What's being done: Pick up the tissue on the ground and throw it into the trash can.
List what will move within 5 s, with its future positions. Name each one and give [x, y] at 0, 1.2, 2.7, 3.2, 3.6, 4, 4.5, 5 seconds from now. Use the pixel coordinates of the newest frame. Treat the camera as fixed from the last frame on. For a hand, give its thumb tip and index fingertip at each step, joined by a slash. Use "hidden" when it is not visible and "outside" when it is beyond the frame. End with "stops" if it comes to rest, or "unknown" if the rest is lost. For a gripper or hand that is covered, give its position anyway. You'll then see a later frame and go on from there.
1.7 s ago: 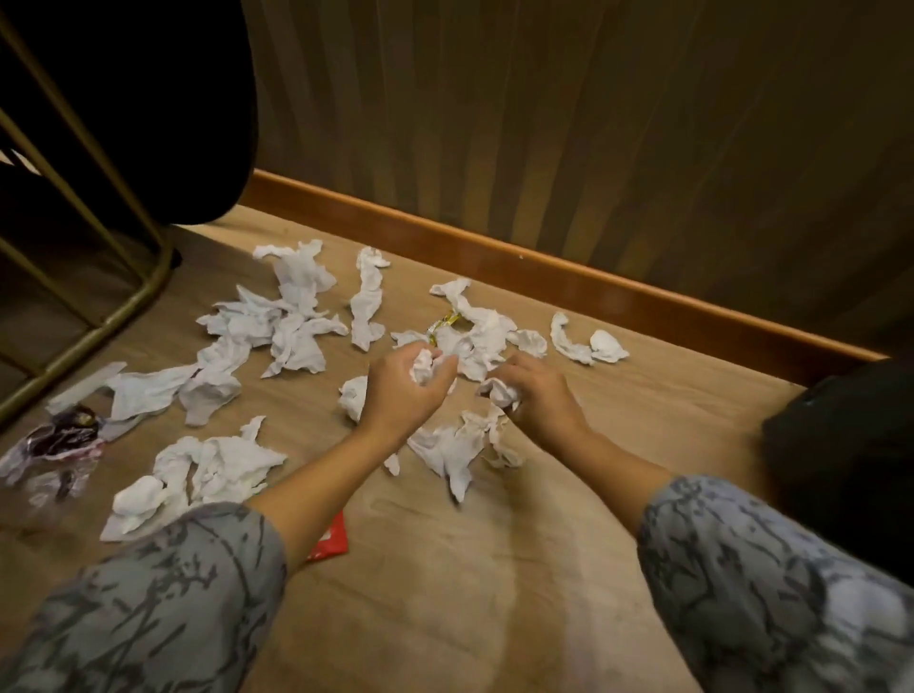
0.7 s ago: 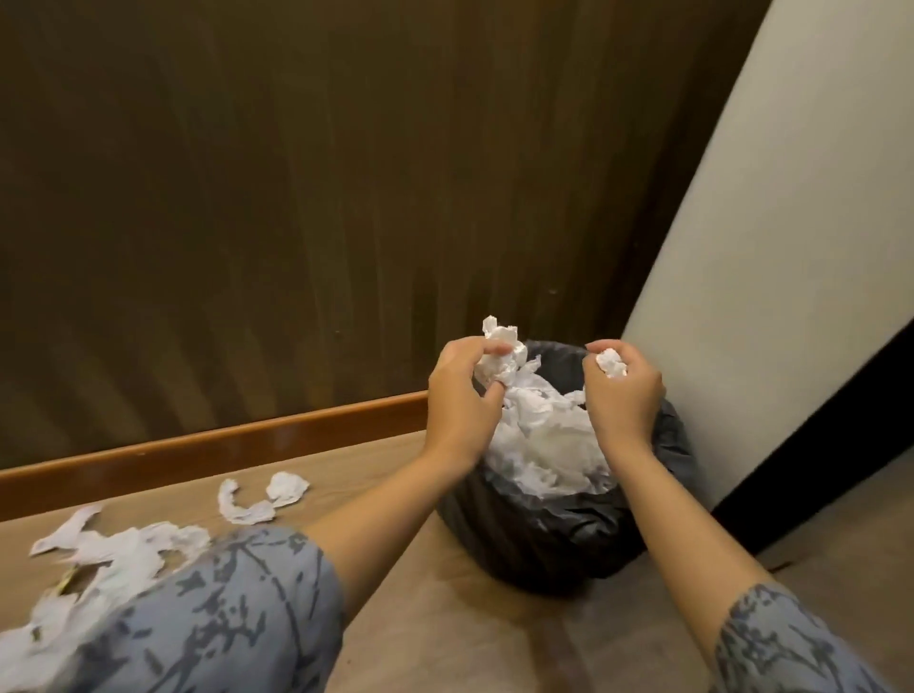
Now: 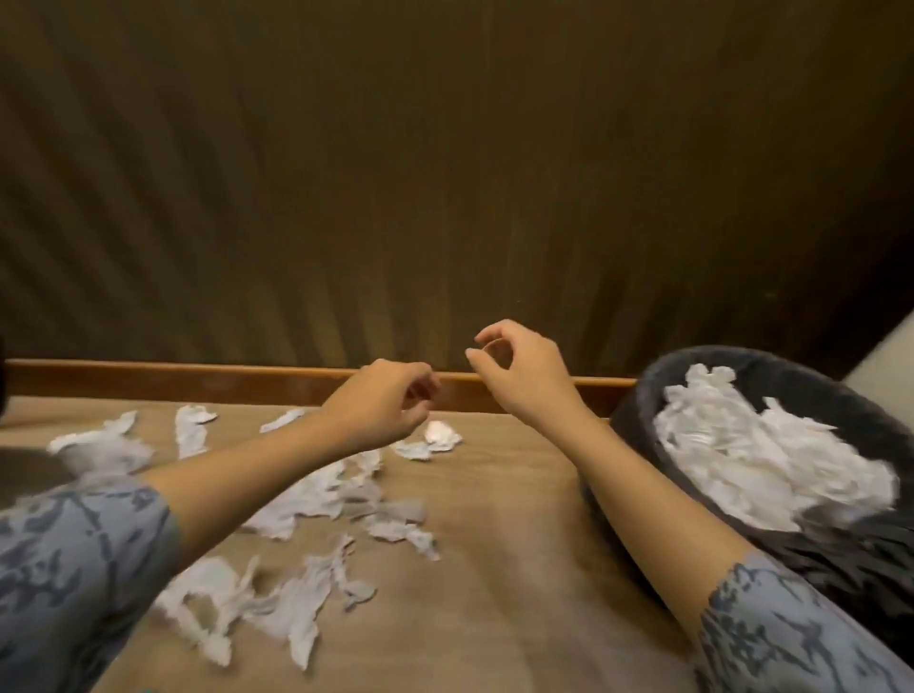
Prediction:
curled white tissue: [204, 600] [250, 645] [384, 431] [668, 395] [755, 437] hidden hidden hidden
ragged white tissue: [304, 600] [312, 627] [464, 381] [782, 386] [793, 444] hidden hidden hidden
curved white tissue: [428, 440] [428, 440] [428, 440] [428, 440] [428, 440] [428, 440] [428, 440] [392, 437]
left hand: [432, 403]/[440, 393] [243, 648]/[263, 629] [387, 406]/[409, 378] [669, 384]/[681, 367] [725, 449]/[777, 428] [453, 404]/[469, 393] [240, 513]/[257, 490] [303, 514]/[287, 467]
right hand: [468, 347]/[475, 334] [332, 658]/[333, 642] [458, 358]/[452, 354] [748, 356]/[743, 354] [818, 397]/[811, 382] [506, 400]/[501, 388] [414, 460]/[424, 443] [368, 442]/[396, 417]

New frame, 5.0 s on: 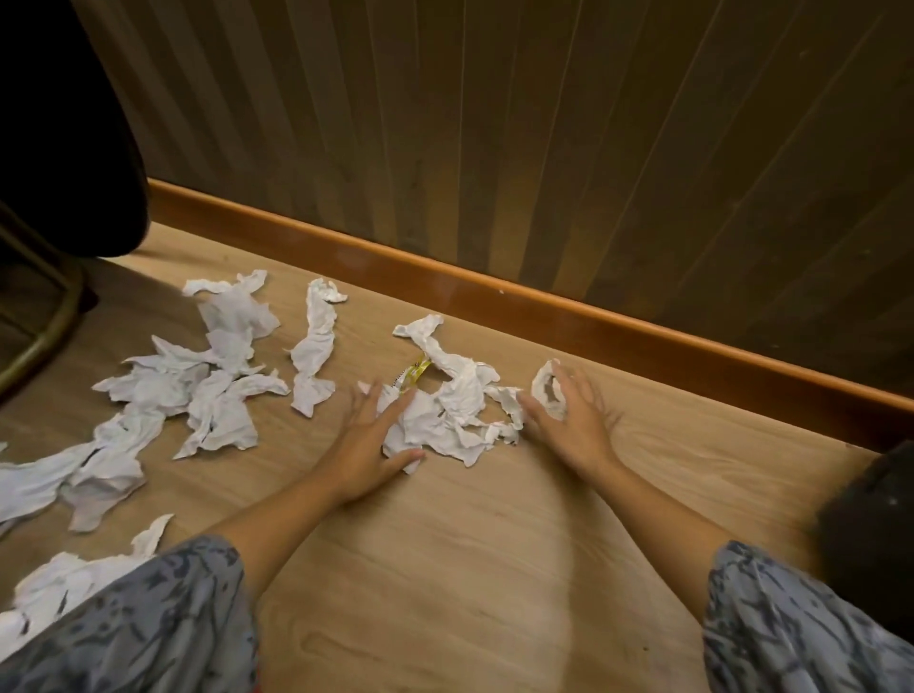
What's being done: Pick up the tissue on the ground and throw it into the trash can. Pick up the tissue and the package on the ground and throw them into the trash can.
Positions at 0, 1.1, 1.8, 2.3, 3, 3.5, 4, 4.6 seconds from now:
white tissues with yellow wrapper: [446, 414] [420, 485] [421, 355] [464, 411] [833, 386] outside outside hidden
curved white tissue: [548, 390] [530, 457] [528, 439] [533, 444] outside outside hidden hidden
small white tissue scrap: [421, 333] [421, 333] [421, 333] [459, 413] [746, 357] outside hidden hidden
left hand: [425, 452]/[414, 389] [427, 492]/[423, 484] [456, 362]/[431, 366] [470, 412]/[476, 391] [872, 346]/[830, 348] outside outside [159, 499]/[163, 499]
right hand: [523, 392]/[552, 362] [509, 478]/[515, 456] [502, 428]/[522, 431] [516, 430]/[528, 437] outside/[907, 424] outside outside [313, 480]/[348, 489]

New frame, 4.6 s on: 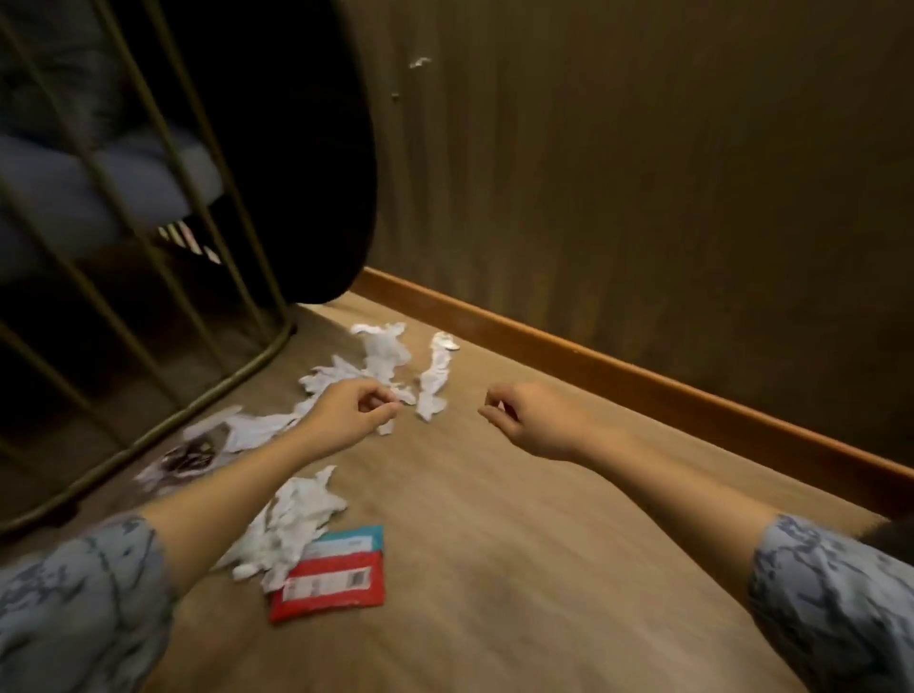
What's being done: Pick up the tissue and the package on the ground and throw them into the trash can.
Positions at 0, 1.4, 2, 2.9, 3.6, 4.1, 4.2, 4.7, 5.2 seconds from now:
bunched white tissue: [257, 550] [258, 528] [293, 514] [735, 330] outside hidden hidden hidden hidden
large white tissue: [300, 512] [340, 486] [368, 546] [878, 359] outside hidden hidden hidden hidden
red and blue package: [330, 574] [330, 574] [345, 540] [894, 350] outside outside outside hidden hidden
left hand: [396, 410]/[396, 412] [268, 526]/[273, 499] [299, 506]/[295, 506] [725, 357]/[739, 307] outside [811, 379]/[806, 361] [689, 350]/[682, 336] [342, 362]/[342, 361] [244, 454]/[200, 439]
right hand: [480, 408]/[494, 420] [333, 474]/[329, 473] [350, 574]/[369, 543] [838, 354]/[881, 324] outside outside [778, 301]/[774, 286] [368, 346]/[382, 358] [294, 429]/[317, 389]

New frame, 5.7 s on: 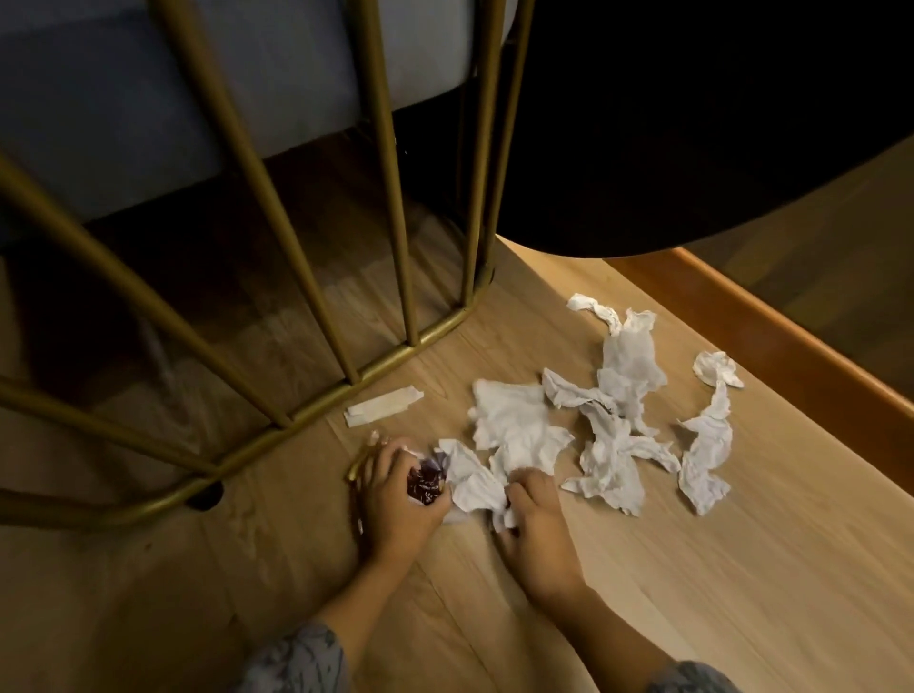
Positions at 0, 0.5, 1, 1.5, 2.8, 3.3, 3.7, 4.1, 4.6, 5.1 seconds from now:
dark plastic wrapper: [426, 481] [417, 427] [457, 470] [580, 394] [614, 616] [664, 540] outside hidden hidden hidden
flat white tissue: [468, 479] [479, 432] [484, 458] hidden [625, 609] [655, 530] outside hidden hidden hidden
white paper strip: [383, 406] [371, 409] [460, 422] hidden hidden hidden hidden hidden hidden hidden
long crumpled white tissue: [517, 433] [541, 495] [599, 560] [597, 484] outside [833, 669] outside hidden hidden hidden
wrinkled white tissue: [614, 460] [614, 460] [614, 460] [608, 451] outside [829, 667] outside hidden hidden hidden
left hand: [447, 492]/[424, 474] [428, 426]/[443, 414] [467, 471]/[461, 463] [592, 393]/[575, 399] [648, 637]/[616, 601] [648, 543]/[672, 529] outside unknown
right hand: [487, 509]/[494, 501] [560, 542]/[549, 498] [606, 566]/[613, 556] [608, 492]/[621, 438] outside [833, 681]/[821, 641] outside unknown

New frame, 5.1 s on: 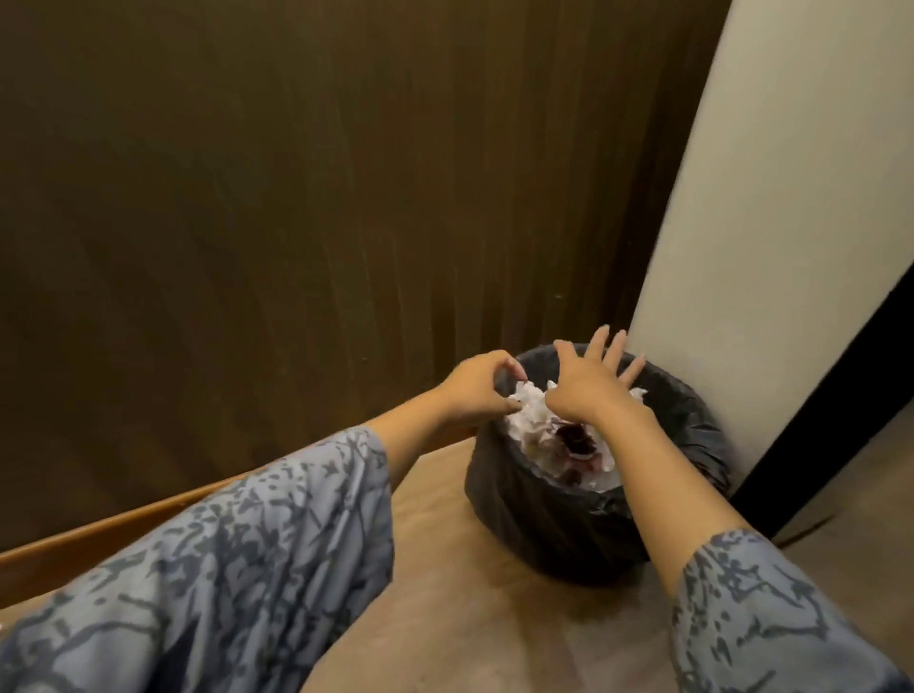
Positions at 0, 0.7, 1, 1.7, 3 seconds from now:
thin white tissue with tail: outside outside outside outside [526, 370]
long twisted white tissue: outside outside outside outside [585, 361]
left hand: [523, 405]/[526, 382] outside outside outside [514, 387]/[526, 365]
right hand: [555, 390]/[561, 341] [67, 665]/[92, 647] outside outside [561, 343]/[572, 356]

